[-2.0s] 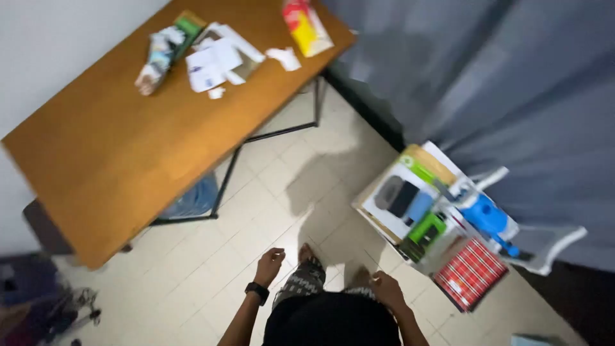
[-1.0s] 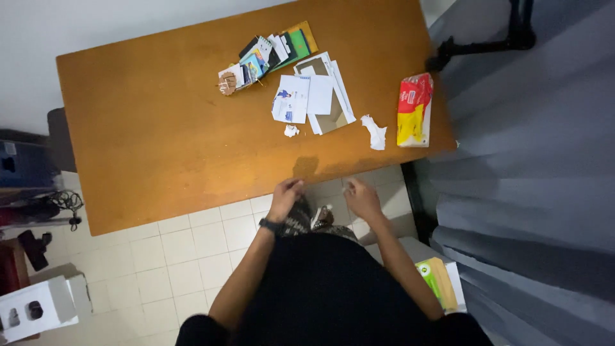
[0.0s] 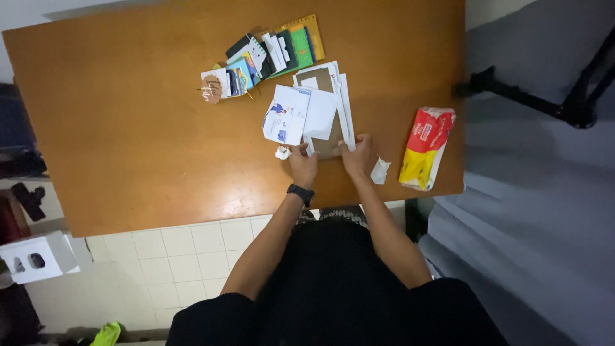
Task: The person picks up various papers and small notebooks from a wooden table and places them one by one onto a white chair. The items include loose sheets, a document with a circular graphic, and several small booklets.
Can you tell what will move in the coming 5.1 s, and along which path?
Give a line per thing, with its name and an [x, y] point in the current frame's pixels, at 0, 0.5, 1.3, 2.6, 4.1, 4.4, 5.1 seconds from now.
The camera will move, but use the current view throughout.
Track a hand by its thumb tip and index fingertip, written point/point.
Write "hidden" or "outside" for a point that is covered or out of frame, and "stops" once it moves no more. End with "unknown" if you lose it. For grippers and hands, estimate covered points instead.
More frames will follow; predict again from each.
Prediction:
flattened brown and white cardboard box: [322, 111] [323, 113] [367, 110] [314, 331] [370, 337] [371, 328] [368, 337]
left hand: [317, 152]/[306, 144] [316, 159]/[311, 154] [325, 168]/[321, 161] [325, 323]/[326, 311] [360, 334]/[365, 322] [358, 320]/[362, 311] outside
right hand: [340, 142]/[357, 137] [349, 146]/[350, 145] [370, 148]/[369, 150] outside outside [350, 342]/[355, 341] outside/[340, 340]

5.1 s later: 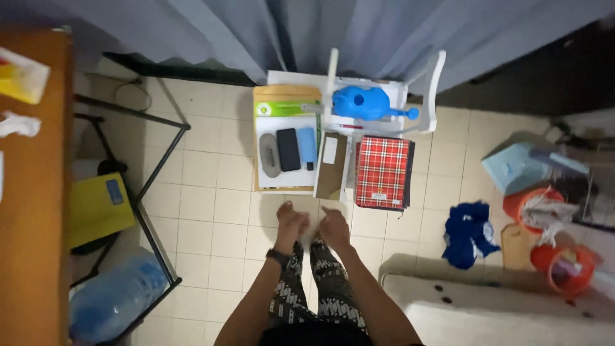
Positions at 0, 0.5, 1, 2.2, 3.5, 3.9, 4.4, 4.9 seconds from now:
right hand: [322, 218]/[321, 208] [322, 285]/[321, 280] [244, 271]/[252, 260] outside outside outside outside outside

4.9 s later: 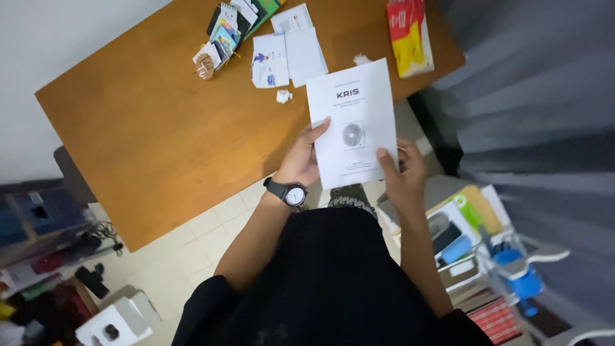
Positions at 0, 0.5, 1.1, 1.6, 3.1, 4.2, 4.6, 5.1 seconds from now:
white KRIS fan manual: [353, 124] [372, 229] outside outside [474, 314] [486, 315] stops
left hand: [339, 114]/[340, 113] [344, 240]/[362, 232] outside outside [462, 340]/[460, 323] outside/[345, 336] [287, 328]/[290, 321] [294, 284]/[296, 274]
right hand: [384, 150]/[389, 141] [383, 284]/[389, 276] outside outside outside outside [390, 335]/[388, 330] [372, 270]/[372, 267]

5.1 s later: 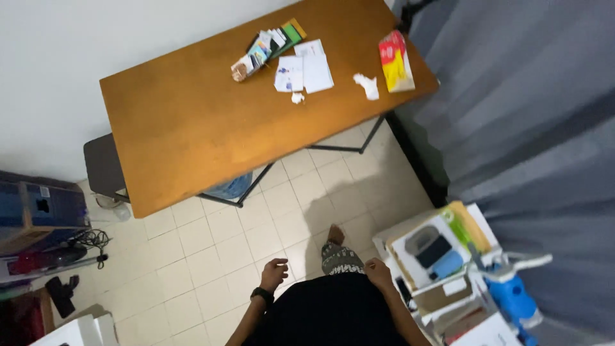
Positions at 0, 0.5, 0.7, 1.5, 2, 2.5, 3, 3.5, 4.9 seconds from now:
pale blue face mask: hidden hidden [319, 68] [319, 68] [325, 73] [322, 69] [325, 47] [342, 54] [386, 267]
left hand: [285, 267]/[288, 262] [296, 152]/[299, 149] [302, 125]/[303, 123] [322, 85]/[313, 80] [320, 90]/[311, 83] [319, 90]/[311, 84] [313, 86]/[311, 93] [331, 78]/[329, 87] [373, 259]/[373, 254]
right hand: [364, 268]/[365, 267] [354, 165]/[353, 163] [343, 134]/[343, 132] [323, 78]/[333, 73] [325, 80]/[333, 80] [328, 67]/[330, 74] [338, 55]/[335, 63] [359, 56]/[353, 66] [377, 296]/[377, 295]

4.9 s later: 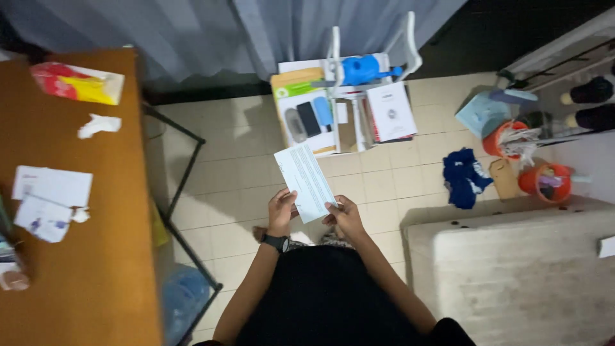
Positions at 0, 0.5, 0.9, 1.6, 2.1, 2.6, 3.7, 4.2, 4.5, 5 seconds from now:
pale blue face mask: [306, 183] [358, 177] [349, 142] [347, 121] stops
white envelope with red logo: [43, 181] [43, 181] [43, 181] [43, 181] [43, 181] [43, 181] [43, 181] [53, 178] [58, 177] [42, 169]
left hand: [296, 190]/[294, 187] [350, 190]/[343, 182] [343, 161]/[335, 155] [339, 150]/[330, 149] [302, 231]/[300, 226] [255, 264]/[256, 261] [95, 201]/[87, 200] [90, 183]/[73, 189] [82, 184]/[63, 188] [70, 184]/[60, 192]
right hand: [326, 204]/[326, 202] [376, 199]/[374, 198] [362, 162]/[362, 162] [351, 147]/[361, 149] [354, 230]/[357, 237] [337, 217]/[339, 219] [92, 179]/[92, 172] [76, 173]/[80, 164] [79, 171]/[86, 170] [54, 158]/[64, 163]

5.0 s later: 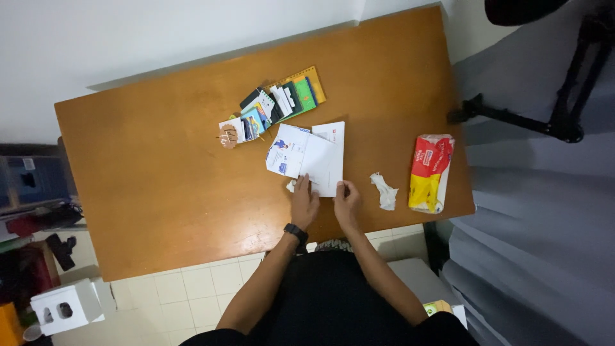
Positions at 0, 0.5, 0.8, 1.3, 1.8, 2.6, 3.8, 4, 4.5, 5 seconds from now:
white envelope with red logo: [329, 157] [345, 184] [338, 217] [315, 310] outside outside outside outside outside hidden
left hand: [316, 191]/[308, 174] [328, 197]/[326, 194] [319, 225]/[317, 226] [297, 319]/[299, 310] outside outside outside outside/[270, 345] [243, 304]/[251, 297] [252, 270]/[257, 261]
right hand: [341, 182]/[336, 185] [358, 214]/[351, 216] [345, 252]/[338, 255] outside/[312, 340] outside outside outside outside [297, 331]/[303, 324] [303, 279]/[307, 271]

